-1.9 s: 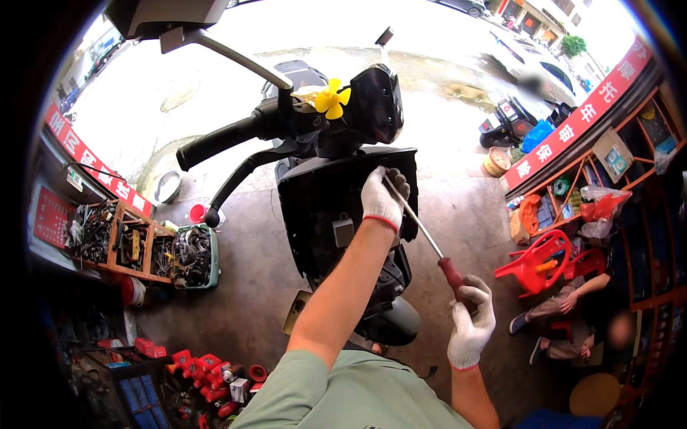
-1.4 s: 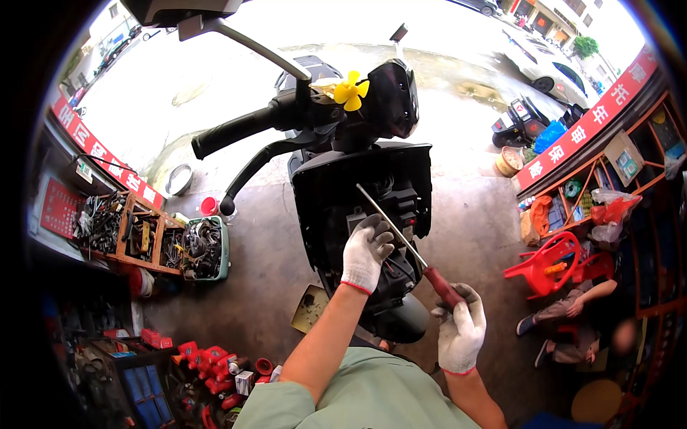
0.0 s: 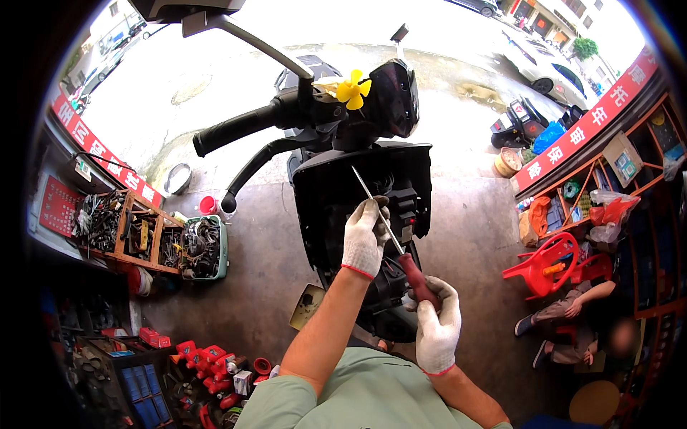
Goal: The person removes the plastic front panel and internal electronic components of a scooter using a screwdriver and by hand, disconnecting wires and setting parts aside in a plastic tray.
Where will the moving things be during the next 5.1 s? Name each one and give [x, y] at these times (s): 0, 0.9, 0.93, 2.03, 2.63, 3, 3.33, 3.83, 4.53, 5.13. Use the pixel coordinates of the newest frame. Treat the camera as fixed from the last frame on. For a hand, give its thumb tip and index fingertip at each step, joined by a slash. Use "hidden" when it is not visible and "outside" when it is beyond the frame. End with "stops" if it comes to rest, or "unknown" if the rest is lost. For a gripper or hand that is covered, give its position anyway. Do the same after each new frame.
long screwdriver with red handle: [396, 245] [385, 249] [385, 248] [392, 248] [392, 248] [393, 248] [399, 248] [401, 244] [510, 287] [421, 225]
left hand: [370, 201]/[384, 202] [364, 199]/[379, 201] [365, 199]/[379, 201] [365, 196]/[379, 196] [364, 194]/[378, 194] [367, 193]/[379, 193] [368, 192]/[380, 192] [349, 164]/[356, 168] [344, 177]/[349, 182] [352, 163]/[354, 172]
right hand: [423, 304]/[429, 282] [412, 305]/[411, 286] [417, 304]/[410, 285] [424, 307]/[418, 286] [419, 314]/[413, 288] [437, 304]/[418, 288] [431, 311]/[424, 283] [420, 308]/[423, 285] [518, 259]/[521, 253] [398, 162]/[407, 153]

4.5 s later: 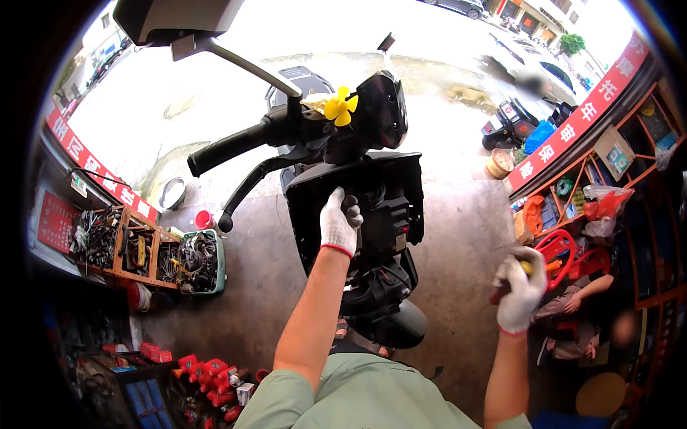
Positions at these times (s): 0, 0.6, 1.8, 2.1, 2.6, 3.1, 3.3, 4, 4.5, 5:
long screwdriver with red handle: [505, 290] [414, 233] [410, 239] [415, 243] [405, 239] [404, 238] [402, 235] [404, 239] [413, 253] [407, 319]
small black plastic cover piece: [352, 164] [360, 165] [356, 174] [355, 174] [355, 175] [357, 177] [357, 181] [360, 179] [374, 197] [358, 295]
left hand: [337, 189]/[342, 194] [344, 175]/[346, 183] [344, 191]/[348, 205] [345, 192]/[349, 204] [345, 191]/[349, 199] [341, 184]/[344, 201] [343, 188]/[347, 204] [344, 191]/[351, 199] [357, 210]/[362, 216] [333, 295]/[340, 301]
right hand: [512, 262]/[514, 256] [389, 171]/[398, 162] [392, 184]/[397, 186] [378, 178]/[383, 186] [375, 175]/[380, 182] [376, 173]/[378, 180] [376, 173]/[377, 178] [377, 176]/[379, 181] [390, 201]/[390, 204] [381, 290]/[374, 284]

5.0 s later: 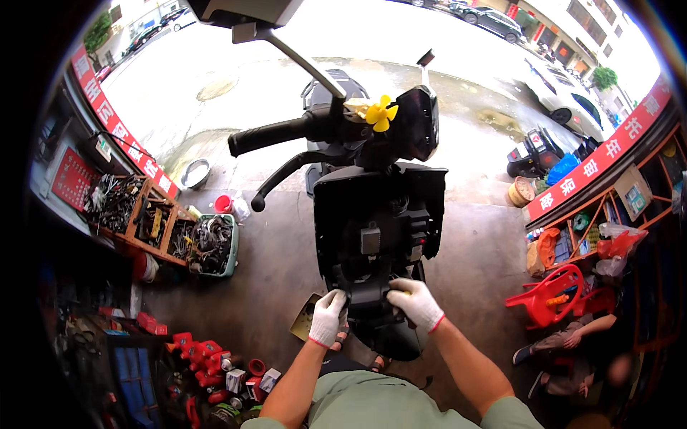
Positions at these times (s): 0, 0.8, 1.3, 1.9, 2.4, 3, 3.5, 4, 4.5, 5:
long screwdriver with red handle: [411, 327] [395, 347] [417, 360] [417, 358] [416, 353] [420, 360] [424, 356] [394, 332] [365, 299] [362, 294]
small black plastic cover piece: [367, 297] [324, 333] [316, 338] [317, 325] [314, 315] stops
left hand: [343, 294]/[349, 300] [312, 341]/[317, 342] [319, 345]/[320, 348] [318, 331]/[320, 333] [318, 336]/[314, 336] [336, 338]/[336, 339] [365, 337]/[369, 339] [358, 302]/[365, 302] [352, 248]/[354, 253] [350, 244]/[354, 250]
right hand: [390, 295]/[385, 289] [382, 350]/[381, 348] [406, 364]/[405, 363] [408, 361]/[407, 359] [407, 357]/[406, 356] [413, 365]/[413, 359] [448, 351]/[443, 343] [435, 356]/[427, 341] [380, 336]/[376, 325] [374, 332]/[371, 322]

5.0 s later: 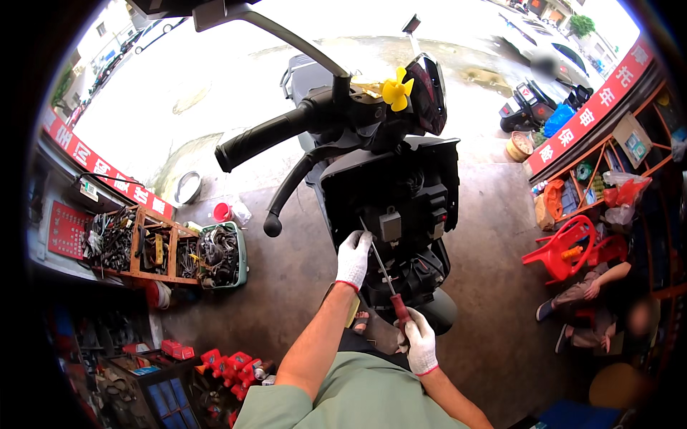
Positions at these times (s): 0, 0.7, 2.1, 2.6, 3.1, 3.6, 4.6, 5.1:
long screwdriver with red handle: [390, 283] [391, 279] [397, 281] [396, 282] [400, 283] [398, 285] [391, 313] [393, 305]
left hand: [368, 233]/[373, 238] [403, 298]/[405, 291] [406, 294]/[410, 284] [408, 294]/[411, 284] [374, 249]/[373, 240] [361, 213]/[362, 210] [343, 250]/[347, 253] [350, 268]/[355, 263]
right hand: [409, 321]/[404, 311] [405, 319]/[411, 302] [427, 323]/[416, 312] [428, 321]/[423, 310] [434, 316]/[420, 309] [431, 315]/[419, 307] [411, 351]/[418, 333] [408, 344]/[409, 328]

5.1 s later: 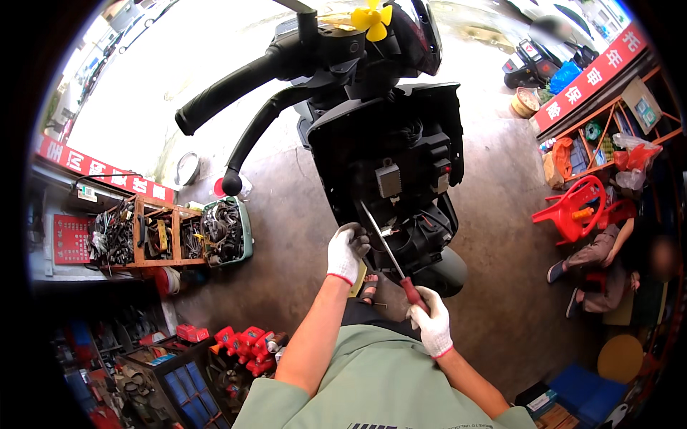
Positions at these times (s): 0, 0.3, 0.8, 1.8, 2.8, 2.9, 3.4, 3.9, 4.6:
long screwdriver with red handle: [397, 267] [389, 255] [385, 250] [382, 251] [388, 248] stops
left hand: [350, 229]/[355, 223] [364, 211]/[368, 216] [365, 213]/[370, 215] [367, 218]/[371, 222] [393, 256]/[398, 261] [393, 256]/[399, 260] [394, 255]/[398, 257] [394, 256]/[399, 258] [348, 225]/[352, 214]
right hand: [414, 310]/[416, 292] [404, 291]/[404, 275] [401, 287]/[401, 271] [396, 286]/[387, 275] [409, 286]/[410, 275] [413, 286]/[405, 278] [423, 283]/[409, 276] [420, 287]/[410, 278] [429, 279]/[415, 272]

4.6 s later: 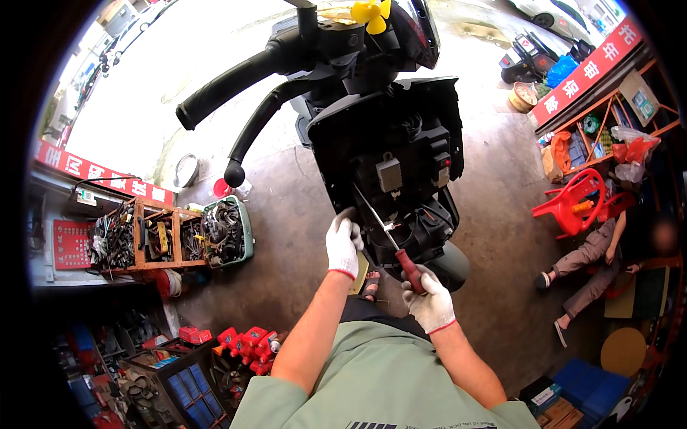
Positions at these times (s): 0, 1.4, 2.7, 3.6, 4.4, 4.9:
long screwdriver with red handle: [393, 242] [392, 242] [400, 258] [476, 251] [459, 236] [458, 235]
left hand: [349, 221]/[353, 210] [345, 194]/[349, 192] [344, 187]/[349, 193] [449, 237]/[454, 244] [444, 213]/[445, 220] [443, 214]/[445, 222]
right hand: [431, 273]/[417, 267] [418, 273]/[412, 265] [430, 292]/[426, 278] [485, 283]/[484, 273] [480, 264]/[476, 254] [482, 263]/[470, 256]

